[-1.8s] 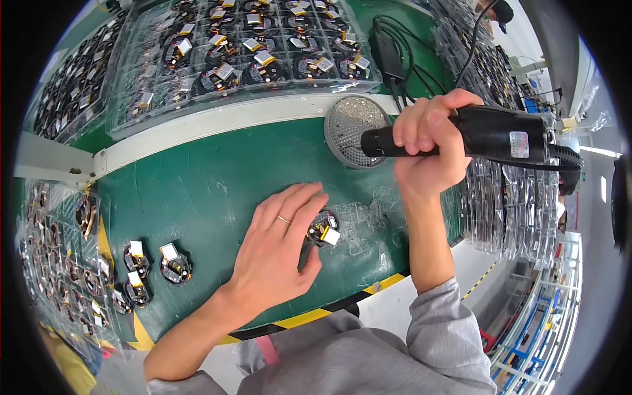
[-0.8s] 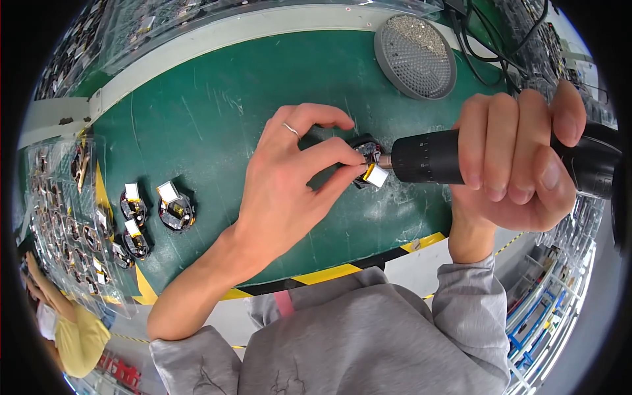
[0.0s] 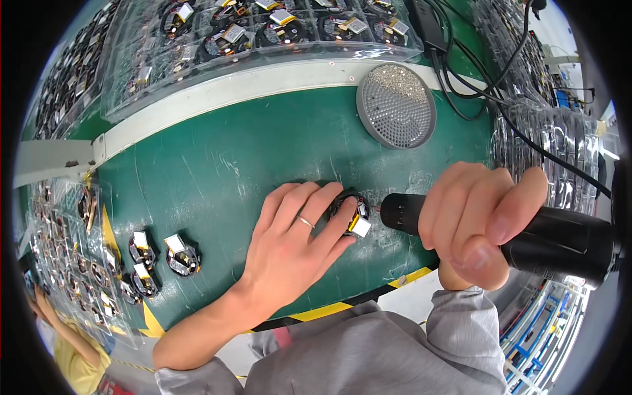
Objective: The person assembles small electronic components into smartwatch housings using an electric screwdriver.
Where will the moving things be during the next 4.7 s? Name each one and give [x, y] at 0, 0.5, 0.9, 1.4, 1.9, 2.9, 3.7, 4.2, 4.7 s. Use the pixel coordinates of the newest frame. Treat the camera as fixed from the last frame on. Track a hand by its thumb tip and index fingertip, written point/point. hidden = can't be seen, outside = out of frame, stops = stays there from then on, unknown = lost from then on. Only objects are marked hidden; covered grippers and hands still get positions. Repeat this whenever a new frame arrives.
black electric screwdriver: [504, 232] [480, 221] [467, 222] [452, 229] [524, 178] [508, 206] [495, 231] [463, 232] [425, 229]
left hand: [343, 240]/[351, 205] [343, 238]/[349, 202] [345, 239]/[353, 206] [345, 239]/[353, 204] [344, 234]/[355, 202] [337, 210]/[337, 198] [343, 234]/[356, 192] [344, 234]/[355, 194] [348, 231]/[353, 193]
right hand: [460, 258]/[505, 222] [450, 261]/[501, 228] [448, 265]/[495, 238] [410, 271]/[458, 247] [516, 173]/[539, 149] [497, 213]/[517, 183] [443, 246]/[487, 199] [427, 245]/[474, 202] [395, 246]/[451, 204]

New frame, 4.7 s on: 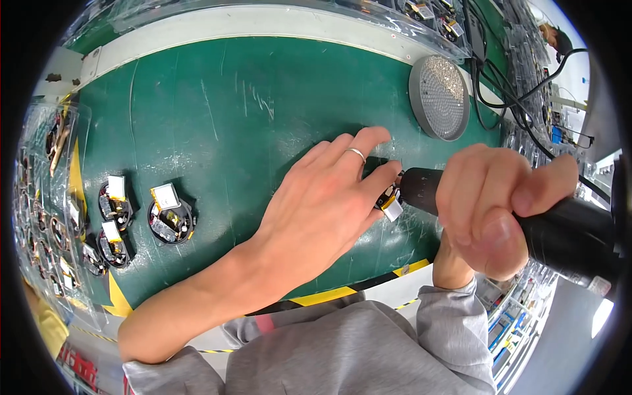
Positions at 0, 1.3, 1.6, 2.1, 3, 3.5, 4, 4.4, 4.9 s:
black electric screwdriver: [509, 217] [538, 188] [535, 191] [535, 195] [537, 199] [543, 201] [453, 163] [484, 189] [503, 183]
round black smartwatch housing with battery: [384, 193] [389, 184] [387, 185] [388, 185] [386, 184] [391, 184] [396, 193] [386, 178] [389, 180]
left hand: [369, 212]/[386, 173] [371, 183]/[382, 163] [370, 185]/[374, 175] [371, 185]/[373, 177] [362, 182]/[373, 176] [345, 164]/[365, 141] [386, 199]/[382, 189] [375, 188]/[367, 184] [375, 182]/[366, 178]
right hand: [480, 230]/[529, 199] [549, 185]/[565, 164] [542, 190]/[560, 165] [544, 195]/[561, 171] [544, 205]/[564, 181] [539, 203]/[550, 181] [484, 152]/[472, 112] [504, 176]/[534, 156] [518, 167]/[517, 157]

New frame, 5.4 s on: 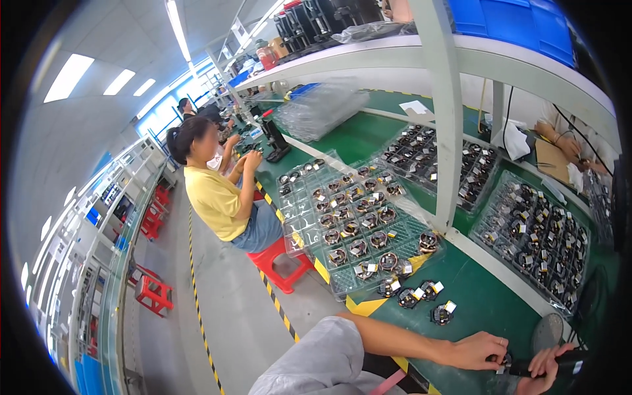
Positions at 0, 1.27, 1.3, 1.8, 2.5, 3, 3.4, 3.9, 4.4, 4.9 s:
black electric screwdriver: [548, 365] [554, 370] [553, 369] [551, 365] [557, 351] [556, 351] [554, 351] [555, 352] [566, 366] [566, 359]
round black smartwatch housing with battery: [503, 361] [502, 362] [501, 362] [502, 363] [501, 362] [501, 362] [500, 363] [500, 365] [507, 338] [509, 245]
left hand: [494, 368]/[492, 363] [485, 373]/[511, 352] [485, 372]/[510, 353] [488, 372]/[511, 355] [487, 370]/[508, 353] [487, 370]/[508, 354] [487, 370]/[508, 354] [487, 370]/[507, 355] [499, 346]/[512, 320] [497, 303]/[503, 292]
right hand: [551, 358]/[561, 348] [540, 361]/[554, 358] [539, 361]/[553, 357] [535, 356]/[549, 353] [534, 340]/[549, 339] [534, 342]/[550, 341] [532, 345]/[548, 341] [536, 344]/[551, 341] [554, 357]/[562, 353] [546, 349]/[556, 343]

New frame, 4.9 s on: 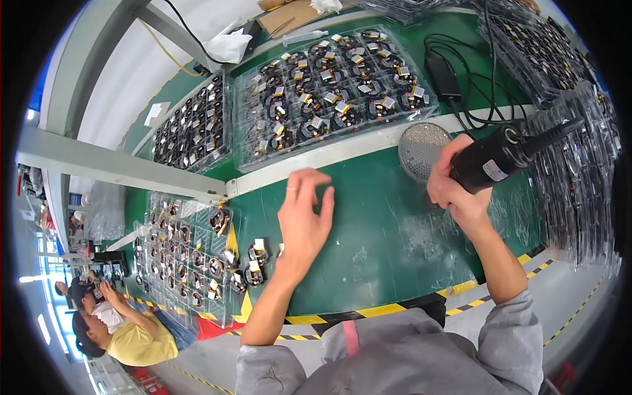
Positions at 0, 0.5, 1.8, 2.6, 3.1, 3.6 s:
black electric screwdriver: [484, 163] [485, 161] [441, 162] [437, 157] [444, 155] [446, 156]
round black smartwatch housing with battery: [292, 257] [294, 257] [413, 251] stops
left hand: [329, 193]/[321, 180] [310, 267]/[300, 256] [354, 200]/[353, 193] [364, 206]/[360, 199] [364, 207]/[362, 201] [366, 210]/[362, 206]
right hand: [437, 180]/[446, 160] [448, 168]/[454, 154] [452, 150]/[434, 124] [436, 144]/[429, 124] [440, 143]/[430, 125] [433, 150]/[425, 129]

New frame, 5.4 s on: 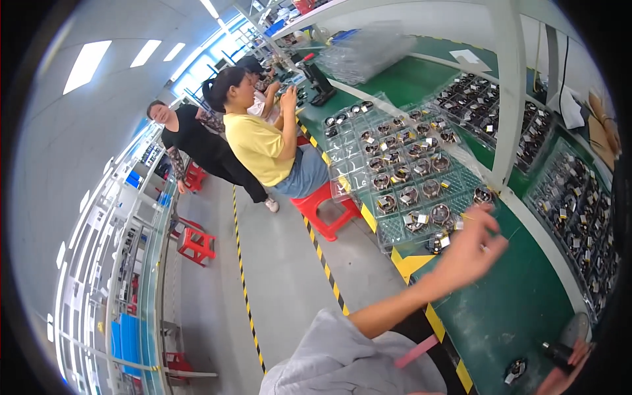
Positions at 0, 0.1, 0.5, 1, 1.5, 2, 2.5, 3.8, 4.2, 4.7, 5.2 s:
black electric screwdriver: hidden hidden hidden hidden hidden hidden hidden [562, 373] hidden [581, 340] hidden
round black smartwatch housing with battery: [515, 370] [515, 370] [515, 370] [515, 369] [529, 354] [524, 358] [526, 358] [526, 357] [520, 363] stops
left hand: [501, 250]/[493, 234] [460, 226]/[448, 216] [442, 230]/[433, 220] [499, 378]/[513, 370] [511, 357]/[532, 350] [506, 361]/[528, 356] [507, 359]/[529, 356] [510, 363]/[528, 355] [505, 366]/[523, 361] [505, 376]/[525, 364] [534, 326]/[541, 315]

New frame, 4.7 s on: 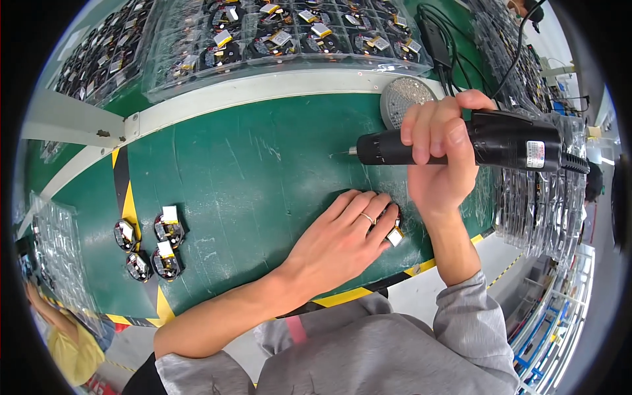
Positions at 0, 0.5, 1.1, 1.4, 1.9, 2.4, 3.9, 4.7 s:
black electric screwdriver: [464, 145] [480, 156] [489, 160] [489, 160] [467, 155] [454, 157] [491, 225] [473, 223]
left hand: [385, 242]/[391, 210] [343, 175]/[337, 158] [344, 177]/[341, 169] [343, 176]/[340, 165] [345, 177]/[341, 170] [360, 181]/[353, 179] [374, 245]/[382, 205] [377, 248]/[384, 212]
right hand: [456, 129]/[462, 92] [486, 144]/[492, 104] [484, 152]/[491, 118] [483, 150]/[490, 120] [472, 145]/[474, 116] [465, 140]/[463, 125] [465, 266]/[500, 247] [450, 271]/[482, 248]

